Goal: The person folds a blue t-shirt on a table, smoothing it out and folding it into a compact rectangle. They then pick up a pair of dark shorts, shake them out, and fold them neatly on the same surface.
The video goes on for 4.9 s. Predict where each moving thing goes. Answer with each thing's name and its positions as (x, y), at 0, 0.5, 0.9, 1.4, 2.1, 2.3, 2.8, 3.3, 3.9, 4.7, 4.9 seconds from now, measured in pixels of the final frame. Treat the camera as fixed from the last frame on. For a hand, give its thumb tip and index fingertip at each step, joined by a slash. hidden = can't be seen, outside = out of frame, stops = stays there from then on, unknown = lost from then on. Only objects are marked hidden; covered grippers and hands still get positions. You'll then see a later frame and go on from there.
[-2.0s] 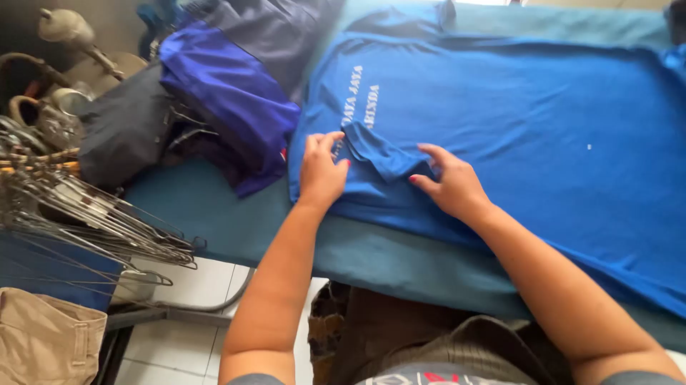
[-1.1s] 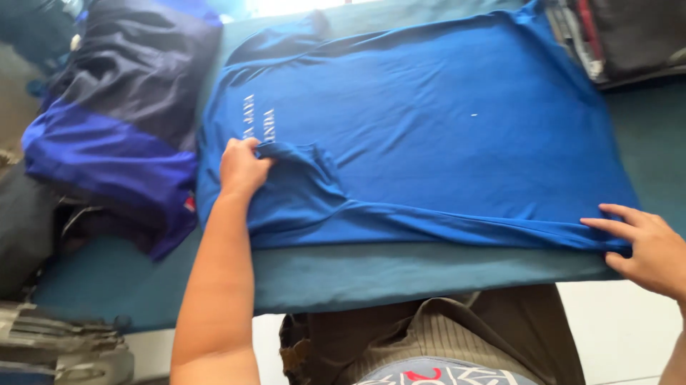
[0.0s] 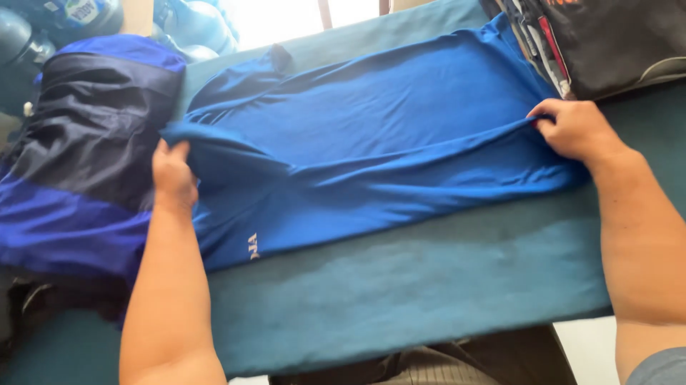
blue t-shirt: (381, 144) (372, 150) (371, 150) (375, 150) (374, 151) (371, 151) (376, 151) (361, 155) (365, 151) (373, 150) (382, 145)
left hand: (190, 142)/(187, 129) (226, 156)/(195, 127) (360, 230)/(364, 195) (386, 208)/(393, 185) (422, 223)/(428, 214) (427, 194)/(435, 187) (442, 203)/(431, 158) (450, 218)/(457, 188) (437, 222)/(444, 214) (316, 191)/(326, 180) (336, 199)/(331, 181)
right hand: (538, 124)/(530, 120) (530, 119)/(526, 101) (549, 142)/(570, 129) (568, 140)/(584, 136) (626, 159)/(606, 134) (475, 180)/(471, 155) (469, 179)/(463, 150) (540, 188)/(544, 177) (597, 173)/(583, 179) (479, 159)/(471, 143) (375, 202)/(361, 185)

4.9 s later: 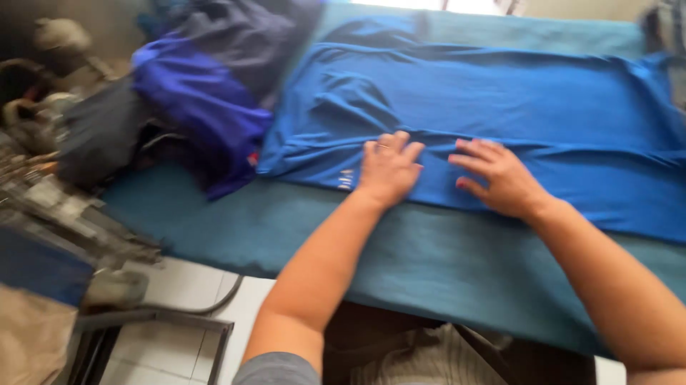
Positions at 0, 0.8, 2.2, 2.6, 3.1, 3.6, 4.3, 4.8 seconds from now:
blue t-shirt: (488, 130) (459, 118) (439, 101) (445, 121) (470, 126) (473, 136) (469, 127) (472, 124)
left hand: (417, 167)/(420, 148) (301, 154)/(296, 151) (299, 141)/(291, 138) (341, 137)/(338, 122) (364, 96)/(366, 84) (363, 74)/(348, 63) (344, 54)/(342, 30) (337, 168)/(336, 136)
right hand: (457, 181)/(451, 160) (351, 97)/(366, 81) (357, 63)/(357, 59) (411, 46)/(406, 46) (374, 84)/(374, 79) (410, 79)/(406, 63) (357, 101)/(352, 78) (381, 84)/(389, 65)

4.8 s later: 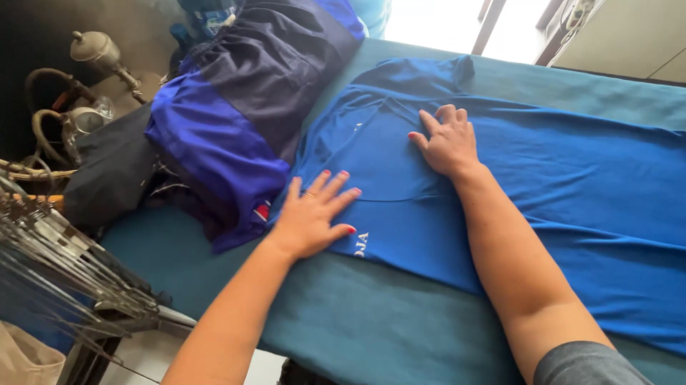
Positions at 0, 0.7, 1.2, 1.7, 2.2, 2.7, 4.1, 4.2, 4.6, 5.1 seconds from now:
blue t-shirt: (512, 198) (509, 203) (502, 201) (493, 204) (497, 201) (490, 198) (515, 210) (518, 213) (506, 214) (495, 216)
left hand: (355, 231)/(357, 193) (349, 159)/(359, 153) (353, 183)/(349, 148) (351, 172)/(350, 145) (342, 197)/(334, 177) (332, 224)/(324, 204) (402, 145)/(398, 128) (389, 140)/(380, 116) (440, 114)/(441, 96) (431, 69)/(400, 59)
right hand: (412, 135)/(422, 114) (413, 131)/(418, 119) (379, 225)/(380, 228) (370, 237)/(360, 212) (375, 248)/(371, 204) (336, 218)/(333, 186) (449, 168)/(440, 145) (499, 177)/(491, 152) (586, 171)/(583, 152) (657, 165)/(643, 133)

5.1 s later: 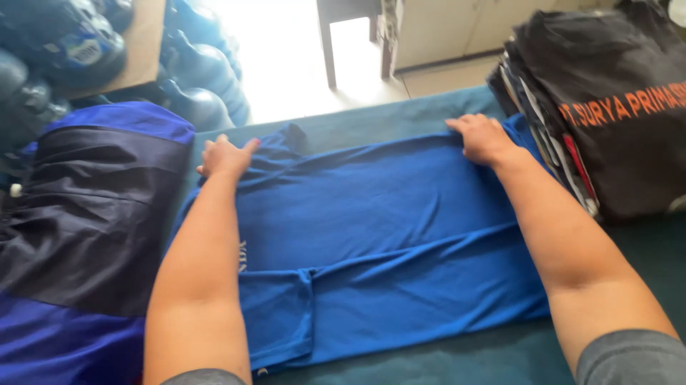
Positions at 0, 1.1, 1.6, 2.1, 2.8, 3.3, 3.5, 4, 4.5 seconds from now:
blue t-shirt: (375, 241) (390, 268) (377, 282) (376, 276) (374, 265) (362, 262) (357, 260) (361, 289) (371, 299)
left hand: (257, 141)/(227, 140) (230, 318)/(240, 284) (208, 321)/(220, 312) (236, 301)/(233, 277) (212, 301)/(217, 285) (281, 330)/(260, 295) (290, 340)/(266, 296) (237, 351)/(206, 333) (217, 366)/(216, 355)
right hand: (468, 146)/(448, 125) (523, 221)/(511, 209) (350, 294)/(340, 266) (286, 299)/(271, 279) (251, 264)/(236, 244) (208, 258)/(187, 249) (186, 256)/(174, 244) (230, 291)/(201, 283) (239, 372)/(219, 343)

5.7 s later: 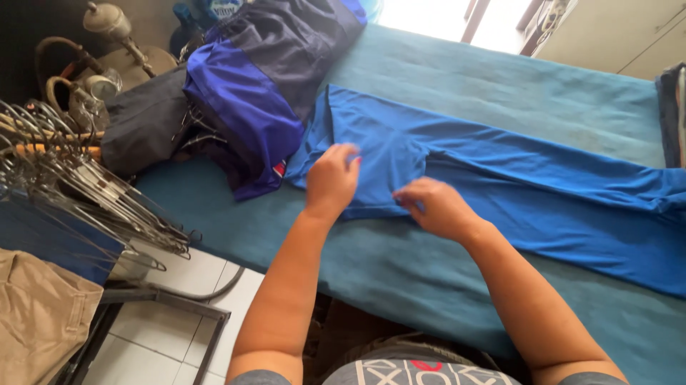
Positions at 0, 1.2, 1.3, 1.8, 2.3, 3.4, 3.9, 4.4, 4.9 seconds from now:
blue t-shirt: (488, 187) (486, 175) (490, 181) (490, 165) (495, 174) (487, 175) (488, 178) stops
left hand: (357, 161)/(358, 152) (372, 104)/(371, 79) (366, 109)/(365, 93) (348, 141)/(368, 137) (343, 212)/(369, 202) (350, 97)/(353, 84) (379, 130)/(366, 105) (371, 152)/(371, 131) (436, 158)/(448, 122)
right hand: (403, 206)/(399, 200) (379, 116)/(390, 91) (371, 126)/(376, 100) (431, 173)/(398, 160) (417, 182)/(409, 176) (416, 122)/(405, 110) (383, 132)/(380, 107) (398, 199)/(396, 190) (520, 181)/(518, 162)

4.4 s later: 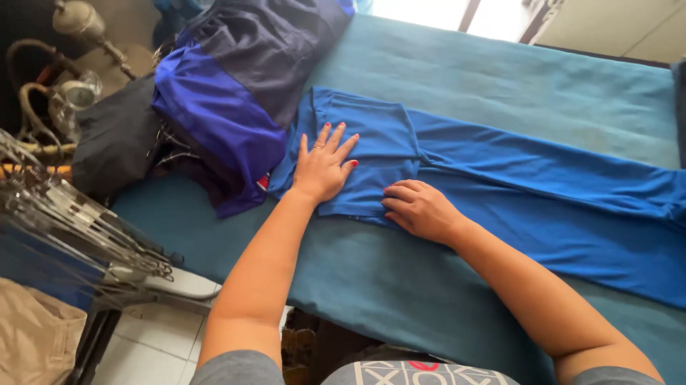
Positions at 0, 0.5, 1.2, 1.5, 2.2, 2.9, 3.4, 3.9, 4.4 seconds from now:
blue t-shirt: (477, 192) (482, 192) (473, 196) (474, 203) (461, 193) (455, 193) (449, 188) (442, 186) (419, 166)
left hand: (357, 162)/(357, 138) (425, 167)/(438, 130) (499, 175)/(500, 146) (505, 176)/(500, 139) (575, 192)/(577, 164) (566, 228)/(569, 192) (612, 222)/(621, 195) (630, 225)/(628, 196) (500, 127)/(514, 110)
right hand: (385, 214)/(383, 204) (515, 191)/(512, 172) (533, 175)/(536, 155) (543, 174)/(547, 152) (597, 182)/(610, 162) (620, 257)/(644, 230) (649, 215)/(678, 239) (650, 226)/(651, 233) (481, 134)/(486, 97)

